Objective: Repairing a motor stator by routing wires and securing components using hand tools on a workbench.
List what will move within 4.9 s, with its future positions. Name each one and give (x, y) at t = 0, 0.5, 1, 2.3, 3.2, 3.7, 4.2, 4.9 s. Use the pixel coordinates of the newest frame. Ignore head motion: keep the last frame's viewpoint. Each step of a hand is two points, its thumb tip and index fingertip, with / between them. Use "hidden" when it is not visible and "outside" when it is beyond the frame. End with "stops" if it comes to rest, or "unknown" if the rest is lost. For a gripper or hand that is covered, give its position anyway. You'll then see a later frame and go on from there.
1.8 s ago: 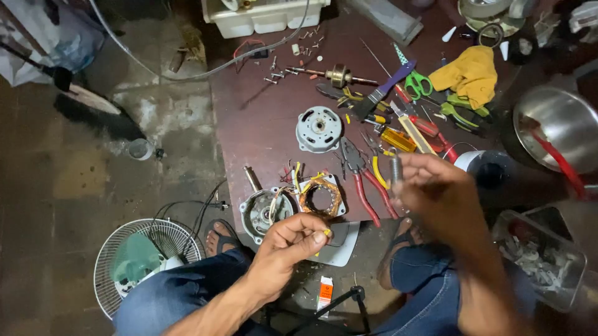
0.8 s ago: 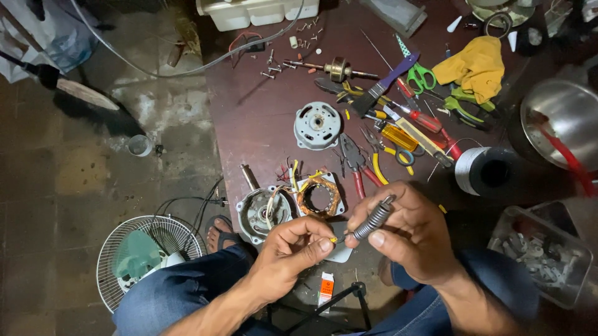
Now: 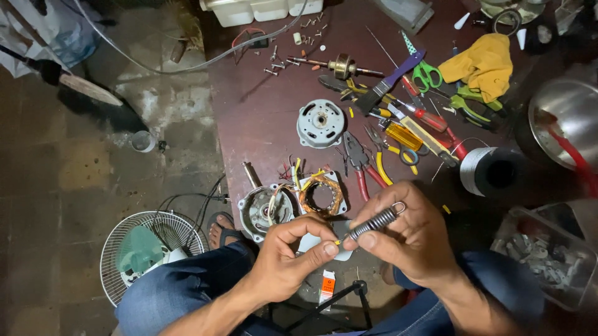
metal coil spring: (376, 221) (366, 226) (365, 240) hidden hidden (406, 181) (403, 174) (403, 174)
small yellow insulating sleeve: (336, 243) (332, 240) hidden hidden hidden hidden (334, 249) (318, 229)
left hand: (336, 245)/(336, 245) (333, 246)/(335, 242) (344, 261)/(345, 263) (341, 260)/(336, 276) (344, 271)/(345, 272) (335, 252)/(342, 254) (325, 240)/(328, 235) (315, 231)/(314, 227)
right hand: (360, 237)/(375, 215) (355, 237)/(372, 219) (356, 250)/(355, 240) (360, 260)/(352, 269) (360, 273)/(355, 269) (403, 195)/(404, 181) (339, 244)/(346, 221) (325, 233)/(322, 225)

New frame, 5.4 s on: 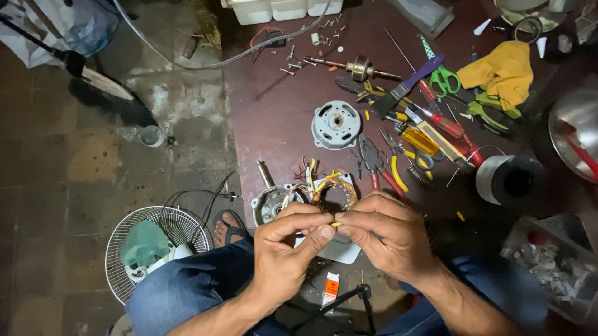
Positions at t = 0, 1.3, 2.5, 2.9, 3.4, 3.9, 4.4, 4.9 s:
small yellow insulating sleeve: (335, 224) (325, 185) (325, 186) stops
left hand: (331, 231)/(330, 218) (317, 192)/(318, 192) (319, 193)/(322, 195) (317, 195)/(321, 196) (316, 194)/(321, 196) (313, 194)/(318, 196) stops
right hand: (340, 227)/(337, 217) (336, 183)/(331, 181) (335, 181)/(329, 180) (337, 183)/(331, 182) (340, 180)/(330, 184) (335, 181)/(329, 187) (334, 179)/(331, 186) (329, 184)/(331, 190)

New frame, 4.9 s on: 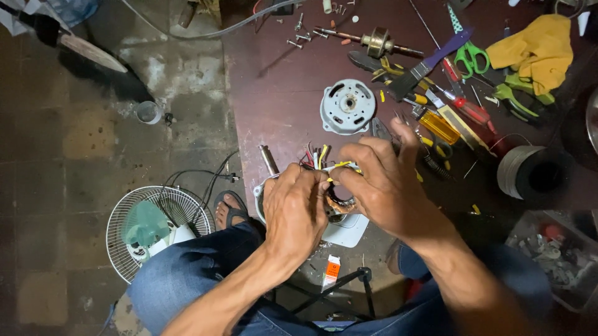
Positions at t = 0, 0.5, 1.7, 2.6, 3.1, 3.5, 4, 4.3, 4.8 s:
small yellow insulating sleeve: (330, 179) (333, 178) (344, 170) (344, 169) (343, 172) (343, 170) (343, 169) (342, 173) hidden
gray-handled scissors: (426, 141) hidden hidden (477, 176) (374, 206) (368, 202) stops
left hand: (319, 188)/(323, 189) (322, 185)/(324, 182) (341, 185)/(338, 177) (335, 178)/(334, 173) (341, 186)/(338, 179) (340, 186)/(340, 182) (338, 185)/(337, 182) (334, 185)/(336, 176) (343, 176)/(344, 173)
right hand: (339, 175)/(340, 181) (335, 190)/(341, 170) (447, 154)/(457, 151) (466, 184)/(481, 167) (383, 238)/(396, 217) (373, 231)/(389, 212) (370, 229)/(383, 213) (374, 229)/(388, 222) (379, 225)/(391, 221)

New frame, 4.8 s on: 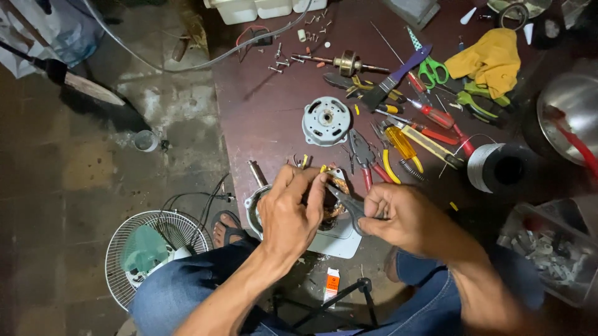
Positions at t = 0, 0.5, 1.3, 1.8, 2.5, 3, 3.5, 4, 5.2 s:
small yellow insulating sleeve: hidden hidden (342, 223) (357, 157) (331, 158) (331, 158) hidden hidden hidden
gray-handled scissors: (350, 203) (402, 150) (398, 137) stops
left hand: (321, 179)/(322, 176) (297, 196)/(307, 199) (342, 227)/(326, 240) (260, 182)/(252, 167) (279, 193)/(266, 173) (279, 188)/(270, 171) (278, 188)/(267, 173) (281, 187)/(268, 170) (279, 189)/(268, 176)
right hand: (361, 224)/(372, 219) (412, 169)/(415, 160) (347, 232)/(342, 228) (365, 165)/(372, 178) (356, 172)/(354, 174) (346, 195)/(321, 185) (338, 205)/(317, 191) (338, 206)/(315, 192) (339, 204)/(312, 189)

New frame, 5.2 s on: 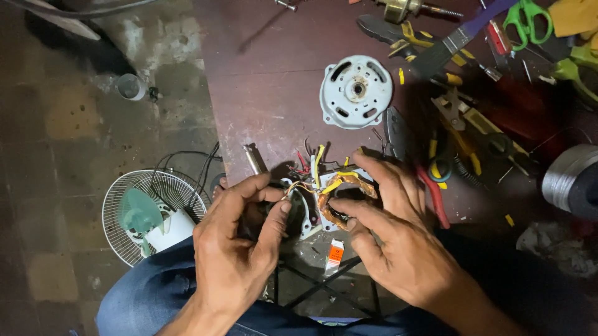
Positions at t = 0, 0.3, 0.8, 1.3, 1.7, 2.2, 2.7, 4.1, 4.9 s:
left hand: (283, 205)/(268, 184) (281, 204)/(268, 184) (279, 206)/(267, 182) (317, 233)/(305, 221) (315, 227)/(302, 236) (308, 226)/(300, 224) (309, 226)/(300, 221) (314, 221)/(306, 219) (308, 236)/(310, 219)
right hand: (365, 227)/(328, 203) (367, 227)/(329, 205) (329, 237)/(350, 195) (335, 234)/(346, 197) stops

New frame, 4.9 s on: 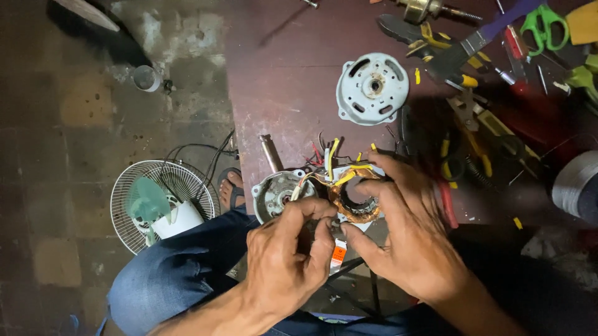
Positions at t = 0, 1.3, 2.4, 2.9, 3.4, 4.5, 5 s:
left hand: (322, 223)/(324, 207) (278, 206)/(270, 192) (290, 215)/(292, 213) (297, 219)/(298, 215) (328, 232)/(332, 226) (351, 252)/(340, 258) (361, 264)/(354, 263)
right hand: (349, 228)/(359, 192) (342, 214)/(366, 189) (357, 223)/(356, 220) (350, 223)/(364, 212) (353, 229)/(355, 219) (477, 174)/(485, 164) (456, 165)/(495, 147)

